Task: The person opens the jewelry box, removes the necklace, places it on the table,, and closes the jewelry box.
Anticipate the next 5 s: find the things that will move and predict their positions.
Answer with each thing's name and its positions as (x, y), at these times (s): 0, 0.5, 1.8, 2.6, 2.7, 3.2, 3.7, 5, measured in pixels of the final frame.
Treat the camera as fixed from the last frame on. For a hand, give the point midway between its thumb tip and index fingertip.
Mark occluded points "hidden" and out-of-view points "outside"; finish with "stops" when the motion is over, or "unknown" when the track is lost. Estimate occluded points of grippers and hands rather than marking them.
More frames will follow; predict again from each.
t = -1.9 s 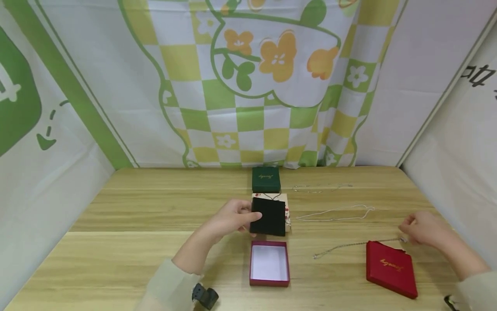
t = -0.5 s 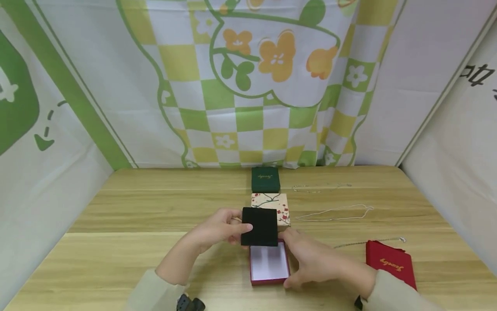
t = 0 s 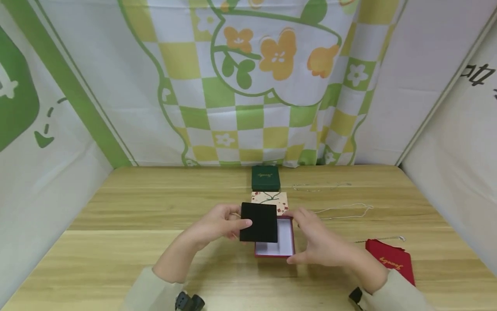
black foam insert: (259, 222) (258, 222) (261, 225) (263, 222) (262, 223) (260, 226) (267, 217) (276, 215)
red jewelry box base: (276, 238) (267, 224) (263, 227) (263, 223) (262, 224) (260, 227) (267, 218) (276, 216)
left hand: (238, 222) (241, 224) (245, 221) (244, 210) (243, 210) (241, 215) (248, 225) (254, 214)
right hand: (276, 235) (269, 224) (265, 225) (266, 223) (266, 223) (264, 225) (271, 218) (281, 214)

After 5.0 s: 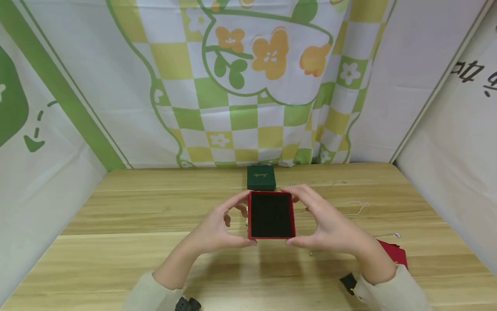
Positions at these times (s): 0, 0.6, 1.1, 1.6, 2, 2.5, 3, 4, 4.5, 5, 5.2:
black foam insert: (271, 215) (269, 210) (271, 211) (269, 207) (269, 206) (268, 206) (261, 208) hidden hidden hidden hidden
red jewelry box lid with gold lettering: (392, 257) (392, 257) (384, 264) (381, 262) (347, 225) (323, 199) (295, 201) (270, 203) (267, 205) (268, 203) (261, 196)
left hand: (249, 214) (249, 211) (251, 211) (249, 209) (248, 208) (248, 207) (249, 207) (250, 208) (250, 209) (246, 205) (242, 202)
right hand: (276, 214) (317, 213) (364, 251) (362, 257) (334, 227) (309, 201) (280, 202) (257, 202) (256, 206) (261, 198) (273, 185)

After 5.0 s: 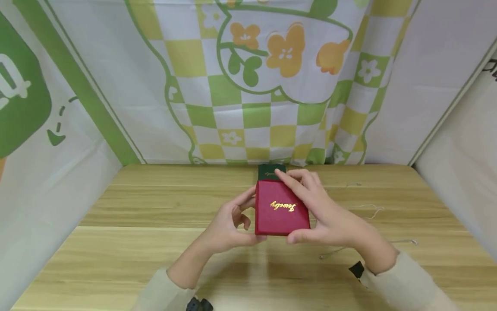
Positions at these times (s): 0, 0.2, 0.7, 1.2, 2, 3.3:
red jewelry box lid with gold lettering: (283, 207) (276, 199) (278, 202) (278, 204) (279, 207) hidden
left hand: (257, 205) (254, 202) (254, 203) (251, 195) (254, 198) unknown
right hand: (273, 199) (285, 186) (283, 195) (280, 191) (283, 205) unknown

